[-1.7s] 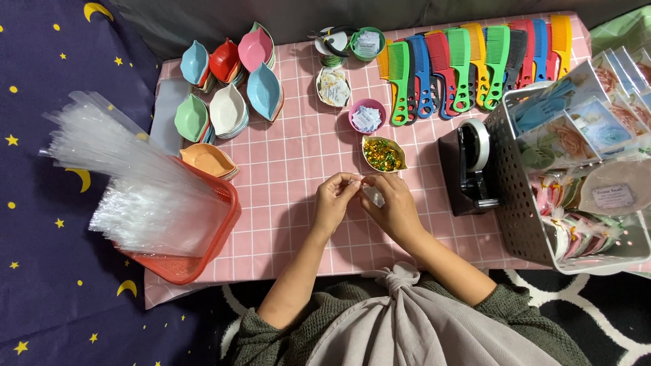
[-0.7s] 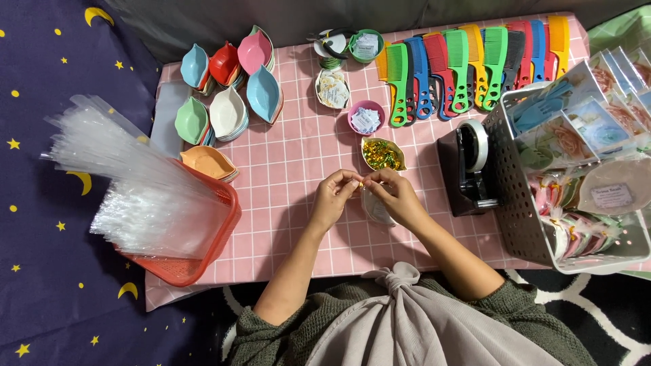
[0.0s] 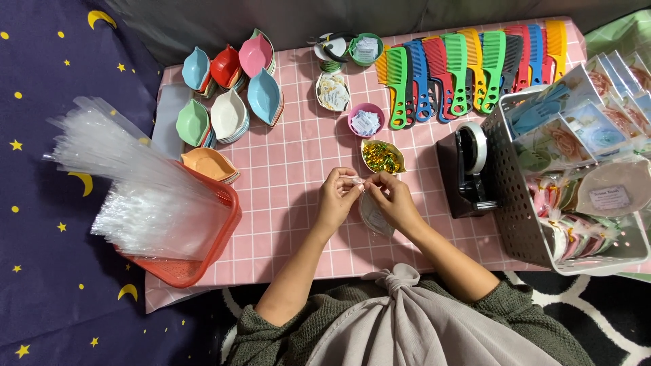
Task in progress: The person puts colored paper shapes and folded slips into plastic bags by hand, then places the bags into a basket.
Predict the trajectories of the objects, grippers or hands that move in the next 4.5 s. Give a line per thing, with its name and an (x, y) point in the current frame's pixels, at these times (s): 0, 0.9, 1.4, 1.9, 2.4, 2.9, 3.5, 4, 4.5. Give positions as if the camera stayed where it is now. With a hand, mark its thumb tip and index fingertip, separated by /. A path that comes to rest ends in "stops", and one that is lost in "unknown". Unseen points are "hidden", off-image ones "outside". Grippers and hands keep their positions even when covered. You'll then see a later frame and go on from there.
bagged white leaf-shaped dish: (375, 213) (364, 200) (364, 199) (363, 198) (363, 198) (363, 194) (365, 200) (391, 223) (643, 193)
left hand: (361, 186)/(354, 172) (346, 184)/(337, 173) (345, 183)/(336, 171) (345, 183)/(336, 172) (344, 182)/(335, 173) (341, 180)/(332, 172) (342, 183)/(332, 173) (381, 200)/(382, 182) (307, 170)/(304, 158)
right hand: (365, 185)/(364, 184) (359, 220)/(354, 201) (360, 220)/(354, 200) (359, 219)/(352, 200) (358, 218)/(351, 199) (373, 218)/(363, 198) (376, 214)/(372, 184) (396, 210)/(393, 198) outside

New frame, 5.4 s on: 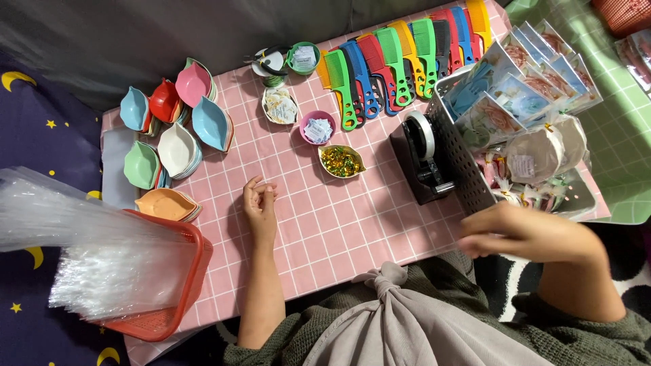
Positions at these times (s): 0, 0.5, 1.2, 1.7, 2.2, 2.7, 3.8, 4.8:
orange leaf-shaped dish: (166, 204) (166, 204) (166, 204) (166, 204) (166, 204) (166, 204) (259, 163) (256, 154)
stack of leaf-shaped dishes with a red one: (172, 211) (172, 211) (172, 211) (172, 211) (172, 211) (170, 210) (260, 172) (254, 165)
clear plastic bag: hidden hidden hidden hidden hidden hidden (140, 293) (250, 204)
left hand: (267, 189)/(261, 178) (269, 189)/(262, 178) (203, 252)/(197, 246) (131, 298)/(115, 314) (121, 311)/(118, 311) (134, 302)/(130, 306) (130, 310)/(128, 311) (227, 225)/(232, 224)
right hand: (467, 241)/(488, 247) (389, 230)/(398, 236) (379, 176)/(360, 177) (340, 194)/(342, 181) (244, 183)/(247, 182) (192, 207)/(199, 200) (267, 143)/(267, 138) (260, 132)/(255, 130)

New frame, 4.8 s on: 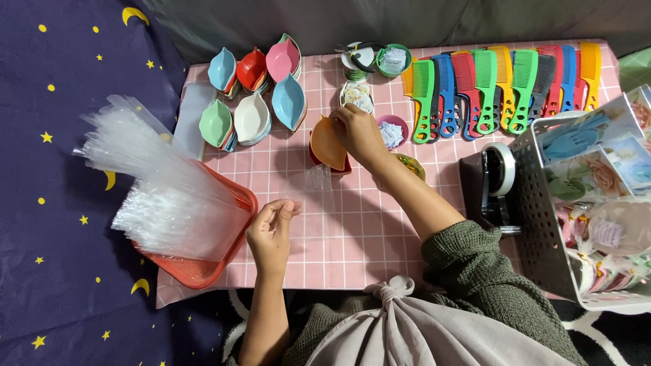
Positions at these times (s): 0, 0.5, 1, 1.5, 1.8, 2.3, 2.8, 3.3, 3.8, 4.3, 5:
orange leaf-shaped dish: (329, 142) (362, 125) (368, 144) (379, 145) (368, 167) (371, 194) (372, 205) (369, 199) stops
clear plastic bag: (316, 190) (333, 202) (338, 203) (337, 201) (345, 209) (362, 207) (369, 209) (367, 203) stops
small white paper slip: hidden hidden hidden hidden hidden hidden hidden hidden hidden (391, 132) (369, 174)
left hand: (291, 204)/(295, 204) (318, 198)/(323, 200) (325, 196)/(330, 198) (336, 195)/(332, 197) (344, 193)/(343, 194) (355, 184)/(359, 187) (366, 208)/(368, 198) (356, 197)/(362, 188) (353, 196)/(359, 188) stops
right hand: (337, 122)/(333, 119) (382, 116)/(379, 87) (384, 130)/(376, 113) (394, 129)/(387, 117) (374, 142)/(370, 138) (369, 167)/(363, 165) (377, 178)/(373, 177) (396, 133)/(401, 129) (388, 136)/(398, 133) (394, 132)/(398, 131) (376, 166)/(369, 164)

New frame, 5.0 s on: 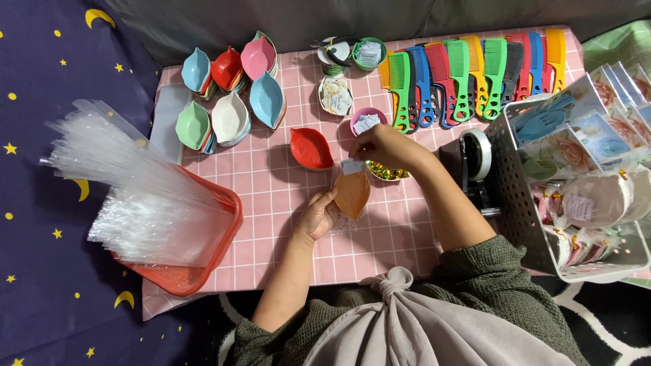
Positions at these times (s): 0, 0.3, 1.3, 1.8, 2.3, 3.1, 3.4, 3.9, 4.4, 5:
orange leaf-shaped dish: (351, 194) (351, 194) (350, 199) (371, 179) (370, 176) (379, 196) (373, 200) (377, 199) (380, 202) (375, 199)
clear plastic bag: (350, 197) (349, 198) (347, 191) (367, 172) (369, 168) (376, 188) (371, 192) (375, 188) (377, 191) (371, 191)
small white paper slip: (352, 167) (351, 178) (348, 190) (371, 176) (369, 176) (377, 197) (371, 200) (374, 198) (376, 202) (371, 198)
left hand: (335, 190)/(342, 184) (335, 189)/(342, 188) (334, 181)/(344, 169) (341, 157)/(347, 142) (348, 151)/(351, 144) (365, 177)/(364, 172) (356, 178)/(357, 172) (362, 183)/(364, 175) (369, 185)/(367, 177) (362, 181)/(362, 178)
right hand: (359, 158)/(351, 157) (352, 161)/(350, 164) (357, 151)/(360, 130) (376, 154)/(380, 145) (390, 153)/(391, 151) (379, 177)/(386, 170) (370, 184)/(380, 181) (371, 184)/(378, 178) (377, 185)/(385, 178) (368, 186)/(368, 179)

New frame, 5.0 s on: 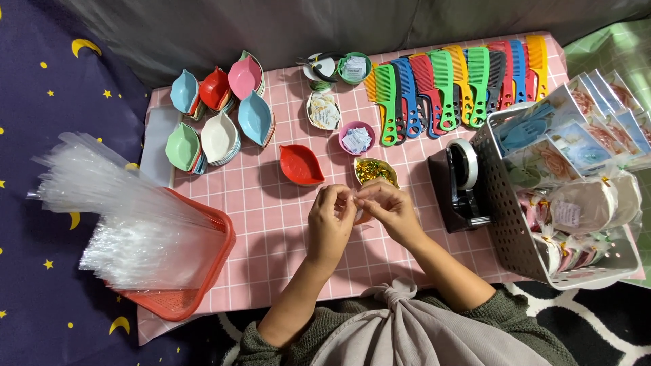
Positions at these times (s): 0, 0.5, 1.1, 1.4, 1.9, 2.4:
right hand: (356, 202)/(356, 196) (356, 197)/(352, 193) (362, 193)/(353, 189) stops

